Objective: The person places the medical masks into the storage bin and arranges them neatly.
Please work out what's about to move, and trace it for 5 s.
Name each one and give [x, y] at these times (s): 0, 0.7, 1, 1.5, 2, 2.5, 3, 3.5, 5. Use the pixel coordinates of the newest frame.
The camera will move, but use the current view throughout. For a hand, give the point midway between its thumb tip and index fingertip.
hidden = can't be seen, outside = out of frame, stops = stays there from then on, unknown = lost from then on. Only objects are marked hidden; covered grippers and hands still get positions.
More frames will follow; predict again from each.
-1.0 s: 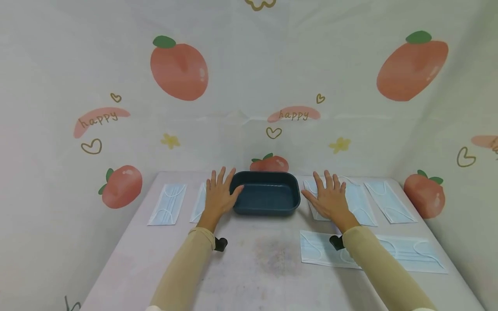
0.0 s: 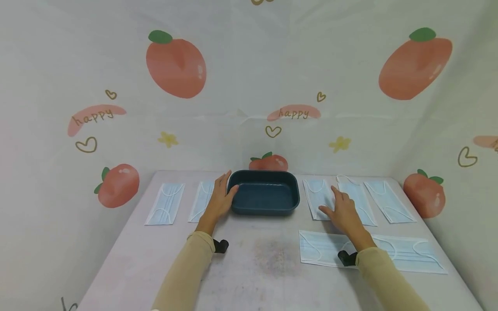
light blue medical mask: [319, 199] [319, 199] [319, 199] [319, 199] [318, 198] [318, 198] [320, 196] [321, 194] [325, 178]
right hand: [326, 198] [331, 204] [330, 205] [330, 206] [330, 213] [328, 215] [335, 206] [337, 205] [349, 180]

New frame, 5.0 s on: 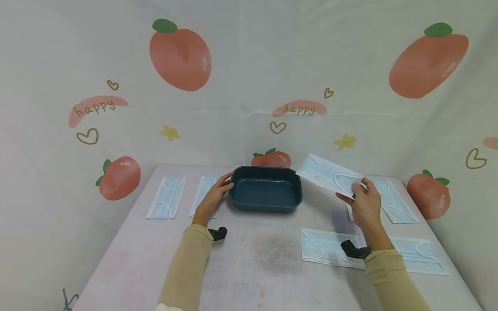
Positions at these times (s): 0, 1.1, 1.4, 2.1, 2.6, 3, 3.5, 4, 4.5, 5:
light blue medical mask: [330, 176] [304, 176] [296, 177] [282, 174] [271, 177] [263, 180] [258, 183] [257, 186] [258, 190] [259, 193]
right hand: [354, 179] [331, 169] [322, 168] [306, 163] [292, 165] [282, 167] [275, 171] [272, 173] [271, 175] [262, 184]

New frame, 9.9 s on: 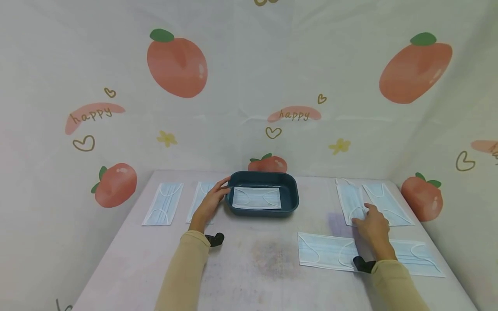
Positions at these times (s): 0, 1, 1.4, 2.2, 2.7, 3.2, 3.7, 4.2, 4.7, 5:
light blue medical mask: [352, 202] [344, 202] [344, 201] [343, 201] [344, 197] [343, 190] [338, 184] [329, 182] [317, 178] [307, 178]
right hand: [361, 214] [356, 213] [356, 210] [353, 213] [354, 204] [354, 197] [354, 192] [347, 189] [334, 183] [325, 180]

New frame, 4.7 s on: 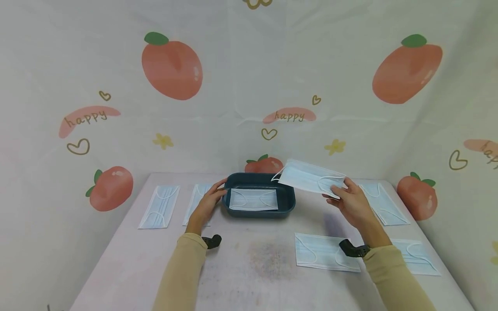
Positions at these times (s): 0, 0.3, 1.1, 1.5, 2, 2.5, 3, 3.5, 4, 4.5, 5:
light blue medical mask: [312, 179] [303, 179] [281, 182] [273, 180] [262, 185] [255, 188] [250, 190] [252, 193] [253, 196] stops
right hand: [330, 183] [321, 180] [299, 178] [291, 175] [278, 178] [268, 180] [263, 184] [263, 184] [267, 183] [261, 183] [257, 186]

